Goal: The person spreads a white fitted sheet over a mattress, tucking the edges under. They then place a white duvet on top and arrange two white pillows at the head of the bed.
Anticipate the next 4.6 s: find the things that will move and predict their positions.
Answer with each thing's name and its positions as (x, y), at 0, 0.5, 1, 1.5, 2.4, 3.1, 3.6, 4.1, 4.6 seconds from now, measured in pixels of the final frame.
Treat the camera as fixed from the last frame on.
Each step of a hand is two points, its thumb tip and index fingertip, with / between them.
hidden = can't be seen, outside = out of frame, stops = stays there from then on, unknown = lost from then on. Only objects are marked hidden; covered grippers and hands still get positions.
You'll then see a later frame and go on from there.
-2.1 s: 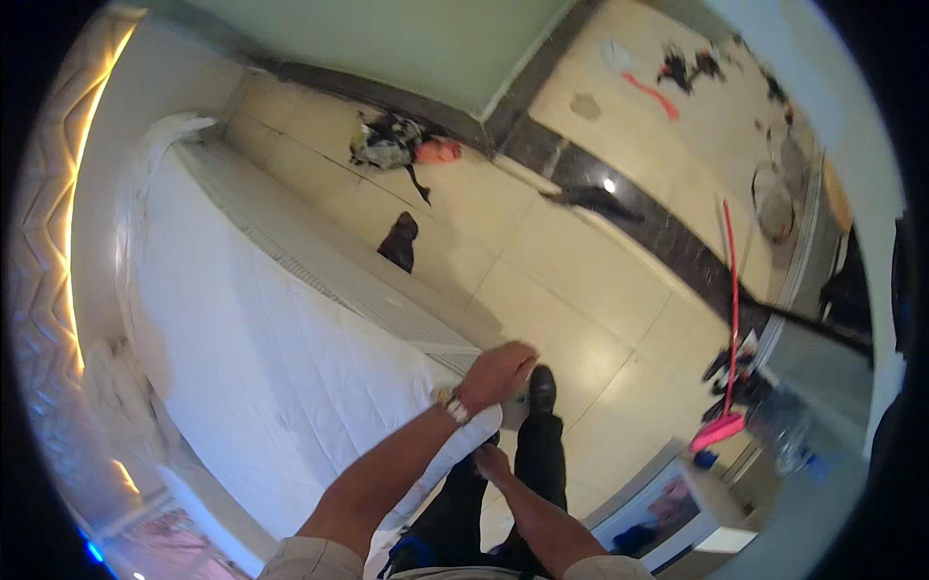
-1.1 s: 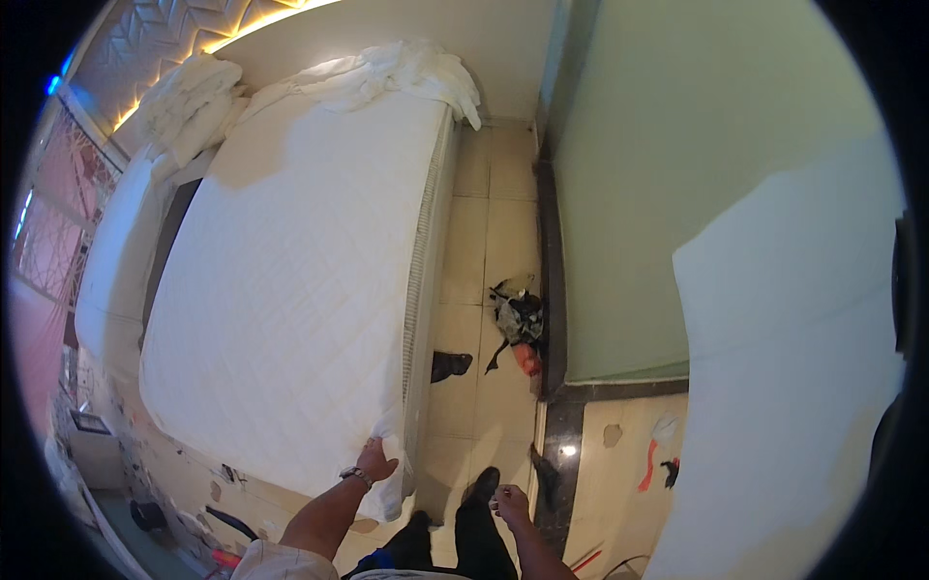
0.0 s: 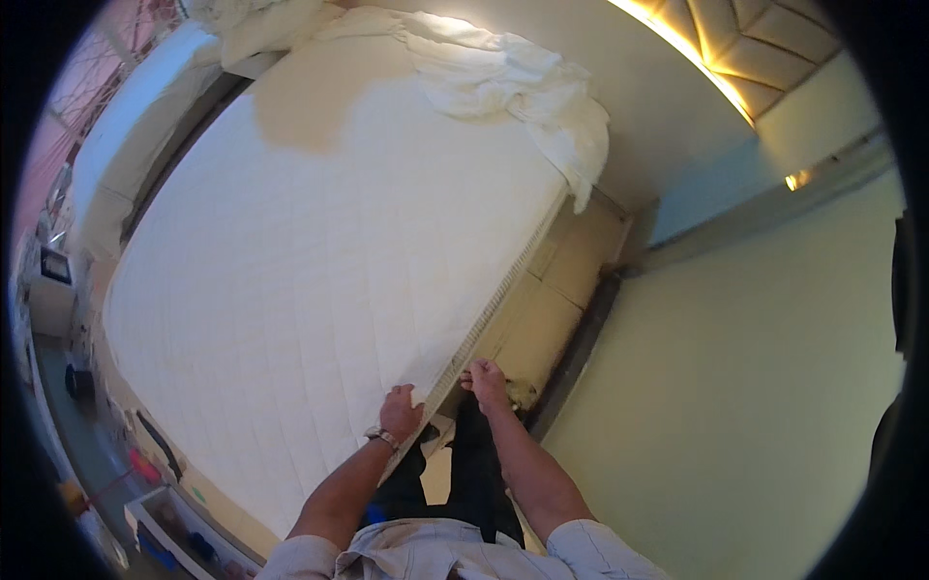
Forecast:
white bed sheet: (508, 84) (508, 84) (508, 84) (508, 84) (537, 81) (533, 91) (520, 111) (520, 112) (506, 96)
left hand: (423, 409)/(412, 391) (434, 383)/(430, 380) (463, 391)/(454, 389) (514, 304)/(507, 289) (555, 205)/(545, 189) (548, 139)/(541, 128) (546, 151)/(523, 130) (507, 256)/(496, 261) (500, 180)/(487, 179)
right hand: (473, 361)/(471, 362) (464, 321)/(468, 333) (497, 321)/(497, 322) (537, 239)/(531, 247) (573, 143)/(579, 144) (565, 132)/(574, 140) (502, 207)/(493, 201) (544, 163)/(542, 162) (526, 132)/(529, 134)

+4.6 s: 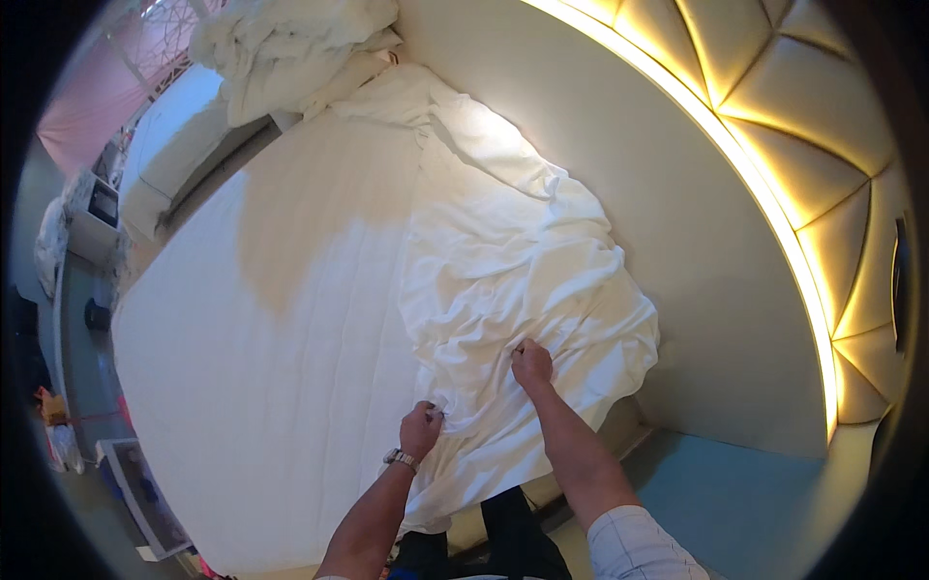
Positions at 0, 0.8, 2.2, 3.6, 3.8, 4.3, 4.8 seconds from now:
white bed sheet: (508, 283) (427, 317) (476, 299) (423, 345) (413, 376) (380, 390) (375, 398)
left hand: (440, 414)/(429, 403) (222, 489)/(223, 491) (545, 376)/(542, 372) (324, 440)/(320, 433) (324, 482)/(313, 469) (323, 518)/(323, 513) (260, 550)/(262, 547)
right hand: (514, 347)/(519, 348) (357, 428)/(358, 419) (617, 314)/(623, 313) (379, 513)/(385, 495) (416, 506)/(424, 489) (384, 512)/(384, 509) (315, 575)/(317, 573)

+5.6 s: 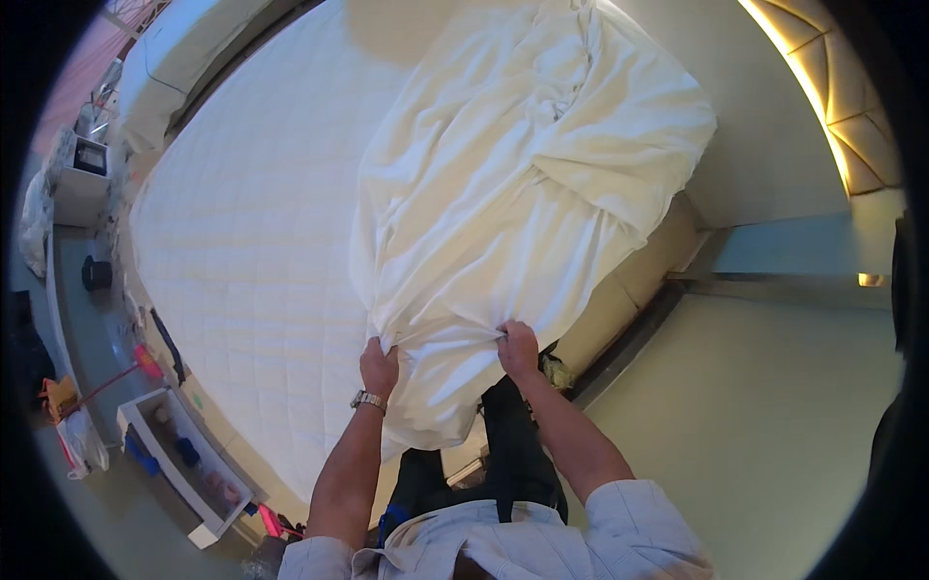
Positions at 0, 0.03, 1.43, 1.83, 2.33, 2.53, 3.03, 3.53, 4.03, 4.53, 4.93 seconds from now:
white bed sheet: (508, 196) (503, 194) (447, 263) (407, 296) (426, 306) (407, 308) (319, 335) (329, 307) (302, 274) (229, 251) (246, 216)
left hand: (393, 348)/(376, 336) (392, 348)/(377, 340) (297, 402)/(291, 397) (259, 412)/(258, 407) (294, 452)/(291, 446) (293, 462)/(288, 455) (235, 383)/(235, 367) (216, 310)/(223, 308) (181, 321)/(186, 322) (159, 282)/(165, 271) (141, 253)/(145, 259)
right hand: (498, 338)/(499, 332) (495, 343)/(496, 337) (289, 459)/(292, 459) (264, 465)/(273, 464) (286, 423)/(303, 420) (288, 396)/(305, 399) (242, 391)/(249, 388) (213, 377)/(221, 375) (255, 318)/(274, 330) (150, 298)/(155, 301) (143, 298)/(150, 293)

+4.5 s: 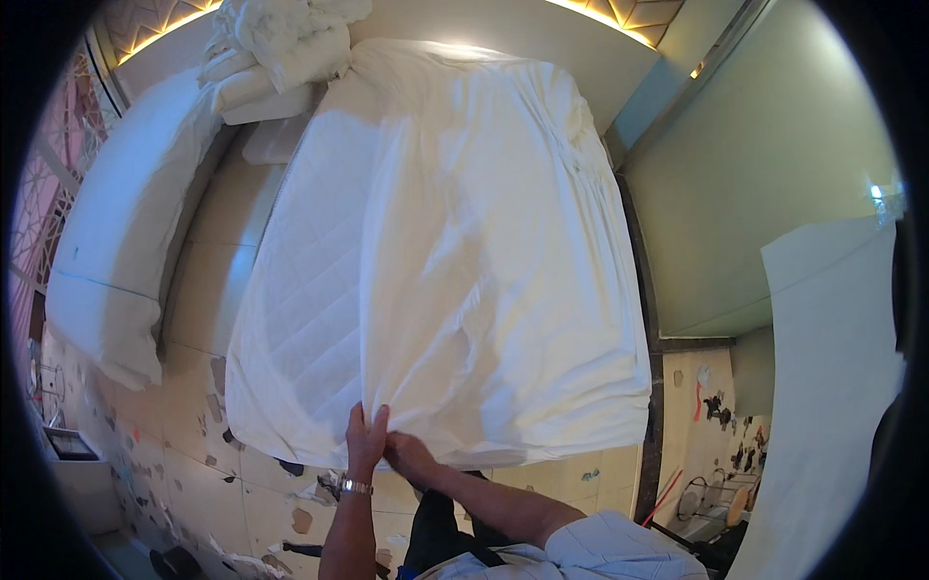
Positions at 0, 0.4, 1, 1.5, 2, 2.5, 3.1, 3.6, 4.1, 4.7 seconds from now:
white bed sheet: (493, 261) (454, 256) (393, 275) (389, 282) (375, 253) (357, 254) (352, 302) (378, 317) (449, 322) (486, 325)
left hand: (382, 413)/(368, 405) (292, 438)/(298, 445) (279, 446)/(284, 448) (282, 460)/(283, 459) (241, 392)/(243, 406) (211, 386)/(212, 393) (212, 402)/(211, 409) (236, 418)/(238, 410) (376, 471)/(387, 459) (405, 474)/(418, 465)
right hand: (376, 447)/(383, 447) (348, 476)/(348, 466) (295, 433)/(301, 426) (394, 386)/(416, 374) (237, 422)/(240, 416) (204, 429)/(211, 423) (202, 464)/(214, 452) (328, 474)/(329, 475) (406, 458)/(405, 459) (438, 467)/(438, 469)

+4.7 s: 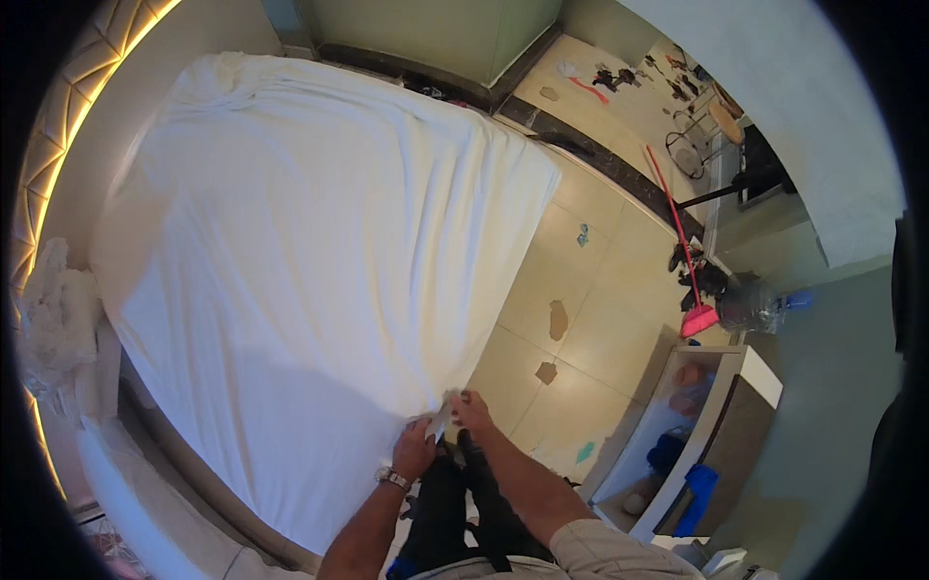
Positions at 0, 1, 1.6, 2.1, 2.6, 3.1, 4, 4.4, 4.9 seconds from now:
white bed sheet: (327, 268) (361, 175) (349, 169) (361, 148) (337, 180) (312, 213) (283, 182) (268, 280) (268, 280)
left hand: (434, 436)/(431, 418) (486, 272)/(477, 264) (515, 210)/(510, 208) (505, 184)/(499, 191) (542, 250)/(546, 267) (535, 269)/(536, 274) (506, 251)/(494, 269) (483, 140)/(463, 152) (387, 104)/(369, 117)
right hand: (453, 395)/(460, 392) (537, 223)/(539, 229) (550, 211)/(556, 220) (556, 213)/(558, 220) (598, 243)/(604, 247) (591, 245)/(594, 249) (552, 190)/(549, 191) (523, 109)/(522, 111) (419, 79)/(420, 81)

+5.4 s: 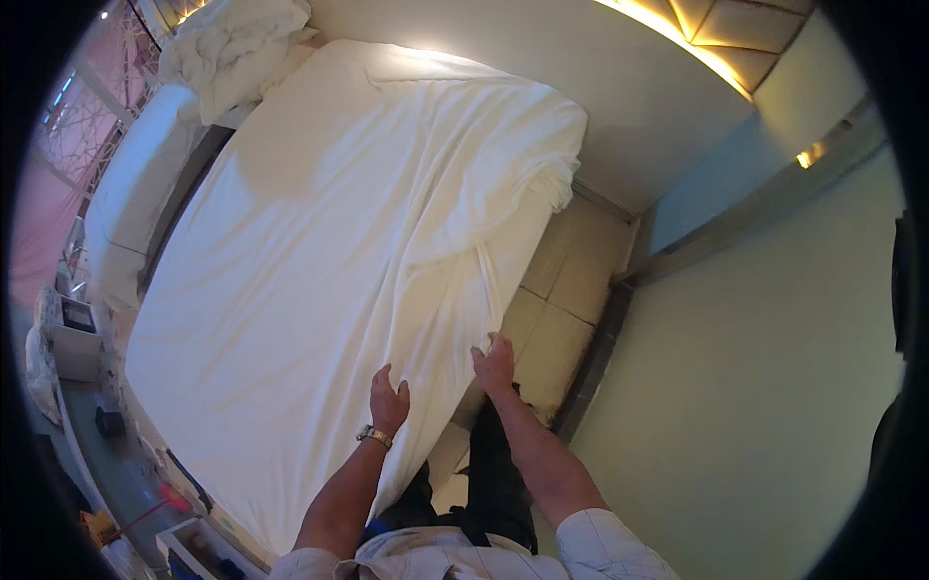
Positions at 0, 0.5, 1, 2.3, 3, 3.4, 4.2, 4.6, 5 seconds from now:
white bed sheet: (341, 254) (375, 222) (374, 225) (422, 189) (393, 206) (408, 210) (405, 231) (406, 246) (403, 199)
left hand: (403, 384)/(387, 366) (451, 328)/(436, 309) (491, 311)/(482, 293) (512, 244)/(502, 228) (504, 252)/(496, 237) (508, 244)/(499, 231) (505, 302)/(501, 301) (555, 355)/(555, 359) (517, 240)/(505, 233)
right hand: (473, 351)/(491, 335) (484, 314)/(491, 317) (523, 337)/(532, 336) (532, 214)/(538, 218) (570, 219)/(571, 225) (549, 213)/(548, 206) (528, 268)/(527, 269) (563, 307)/(559, 308) (520, 216)/(505, 205)

